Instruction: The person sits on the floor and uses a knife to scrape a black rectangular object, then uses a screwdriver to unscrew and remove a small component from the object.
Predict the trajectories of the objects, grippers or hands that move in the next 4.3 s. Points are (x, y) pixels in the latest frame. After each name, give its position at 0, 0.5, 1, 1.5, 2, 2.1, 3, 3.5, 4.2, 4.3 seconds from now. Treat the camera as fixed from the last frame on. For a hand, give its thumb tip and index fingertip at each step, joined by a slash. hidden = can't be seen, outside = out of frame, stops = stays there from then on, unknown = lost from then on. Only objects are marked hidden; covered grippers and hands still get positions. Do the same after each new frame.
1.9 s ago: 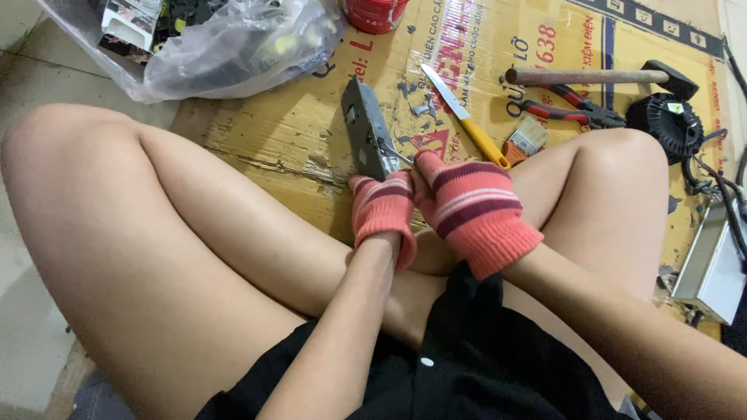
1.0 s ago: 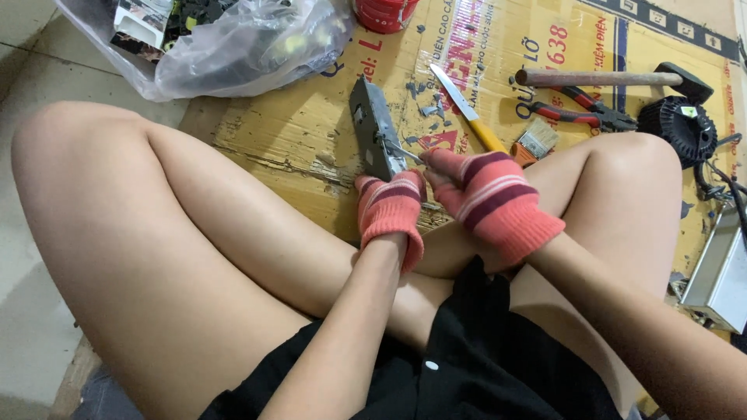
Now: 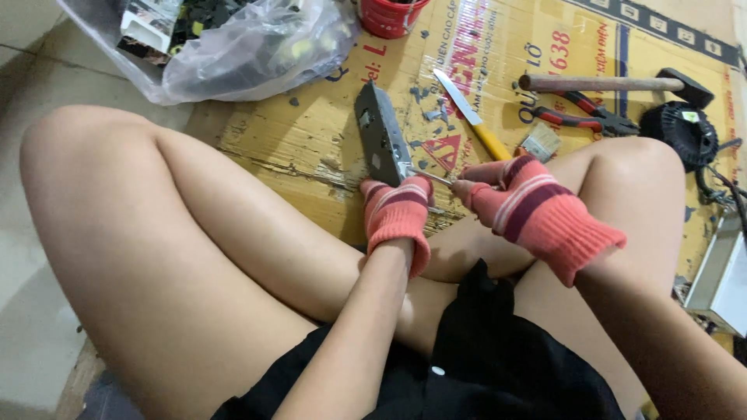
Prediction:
screwdriver with beige wrapped handle: (458, 187) (463, 157) (458, 153) (459, 161) (455, 170) (455, 169) (455, 170) (441, 179) stops
right hand: (467, 191)/(462, 177) (467, 155)/(481, 163) (461, 137)/(469, 137) (470, 157)/(456, 151) (465, 178)/(454, 171) (466, 179)/(456, 175) (466, 176)/(455, 165) (456, 192)/(442, 179) (438, 199)/(441, 189) (434, 195)/(441, 187)

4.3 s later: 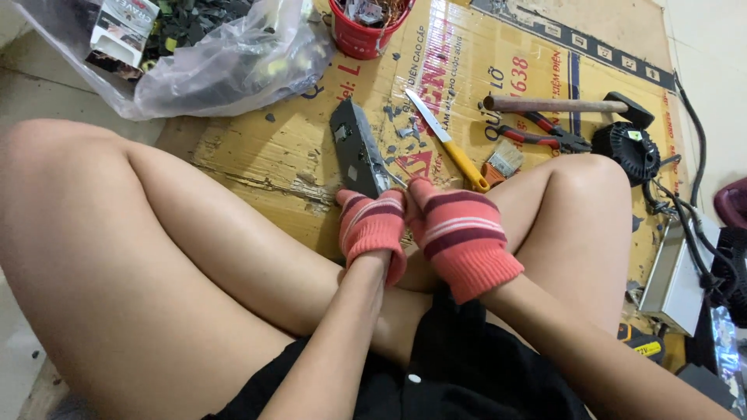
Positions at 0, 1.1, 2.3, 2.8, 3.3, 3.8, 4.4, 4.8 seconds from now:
screwdriver with beige wrapped handle: (412, 190) (436, 183) (439, 169) (439, 166) (438, 182) (422, 197) (430, 193) (418, 198)
right hand: (410, 207)/(416, 198) (457, 177)/(442, 191) (446, 164)/(460, 178) (441, 153)/(453, 154) (442, 179)/(442, 184) (425, 201)/(419, 202) (440, 194)/(431, 193) (417, 198)/(413, 197)

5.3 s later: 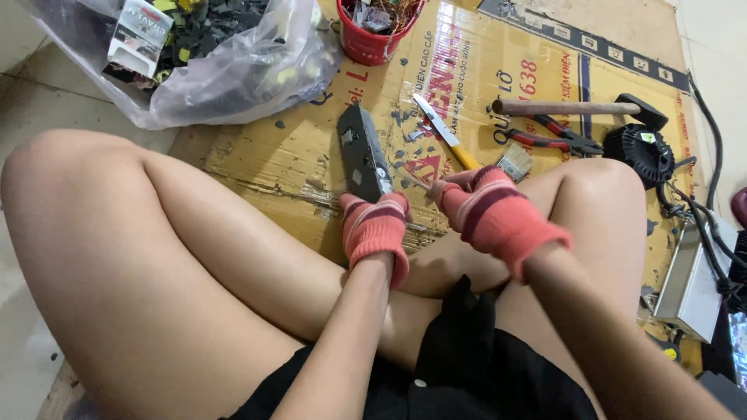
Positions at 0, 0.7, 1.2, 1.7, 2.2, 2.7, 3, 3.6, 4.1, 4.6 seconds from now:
black rectangular block: (364, 155) (366, 158) (365, 158) (368, 159) (367, 156) (366, 156) (368, 156) (363, 151) (397, 150) (405, 172)
screwdriver with beige wrapped handle: (435, 191) (438, 171) (432, 189) (425, 200) (419, 200) (424, 199) (427, 197) (421, 193) (462, 140) (457, 196)
left hand: (393, 199)/(355, 202) (396, 202)/(350, 199) (392, 204)/(348, 201) (394, 206)/(352, 205) (394, 199)/(360, 205) (395, 202)/(362, 203) (399, 203)/(357, 199) (398, 201)/(375, 195) (383, 214)/(384, 185) (373, 226)/(372, 208)
right hand: (450, 193)/(432, 196) (433, 178)/(445, 192) (443, 194)/(436, 203) (432, 216)/(429, 210) (422, 205)/(419, 217) (436, 203)/(429, 211) (431, 202)/(420, 203) (424, 203)/(422, 196) (467, 149)/(459, 130) (470, 210)/(459, 194)

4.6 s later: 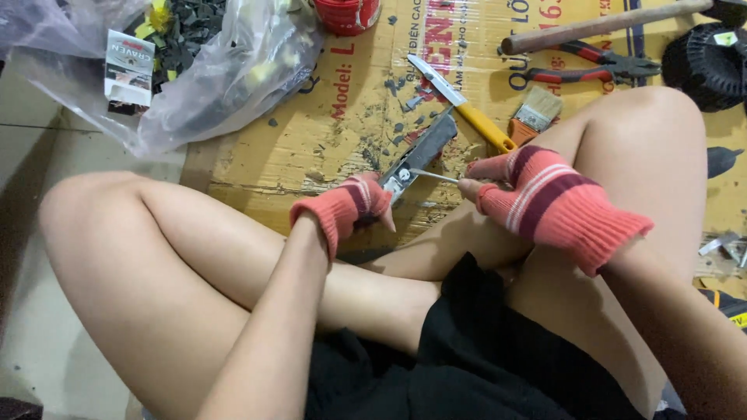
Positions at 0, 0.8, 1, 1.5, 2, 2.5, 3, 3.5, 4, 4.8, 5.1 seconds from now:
screwdriver with beige wrapped handle: (463, 183) (462, 197) (464, 196) (457, 205) (454, 199) (454, 202) (455, 197) (451, 201) (451, 202) (432, 205) (446, 169)
left hand: (390, 220)/(389, 201) (388, 221)/(391, 200) (399, 206)/(386, 189) (388, 230)/(389, 192) (382, 229)/(386, 192) (389, 228)/(390, 191) (377, 229)/(384, 199) (386, 230)/(386, 195) (406, 223)/(393, 199) (402, 208)/(395, 215) (397, 197)/(400, 202)
right hand: (476, 200)/(469, 179) (469, 204)/(461, 190) (475, 204)/(463, 189) (461, 219)/(450, 201) (462, 208)/(454, 203) (456, 208)/(458, 211) (457, 198)/(495, 213) (453, 201)/(491, 219) (466, 208)/(476, 218) (447, 199)/(448, 201) (460, 153)/(465, 168)

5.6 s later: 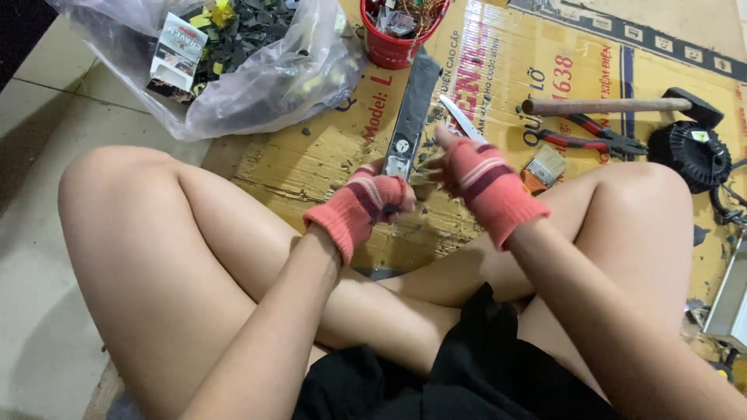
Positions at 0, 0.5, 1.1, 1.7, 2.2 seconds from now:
black rectangular block: (410, 120) (426, 120) (408, 166) (387, 126) (369, 124)
screwdriver with beige wrapped handle: (441, 161) (382, 154) stops
yellow-handled knife: (479, 139) (479, 139) (479, 139) (479, 139) (497, 133)
left hand: (411, 198)/(405, 163) (444, 223)/(413, 178) (394, 175)/(387, 134) (395, 148)/(375, 137) (382, 129)/(376, 140)
right hand: (440, 132)/(441, 138) (408, 160)/(432, 143) (414, 183)/(398, 147) (494, 125)/(522, 98) (510, 151)/(518, 125)

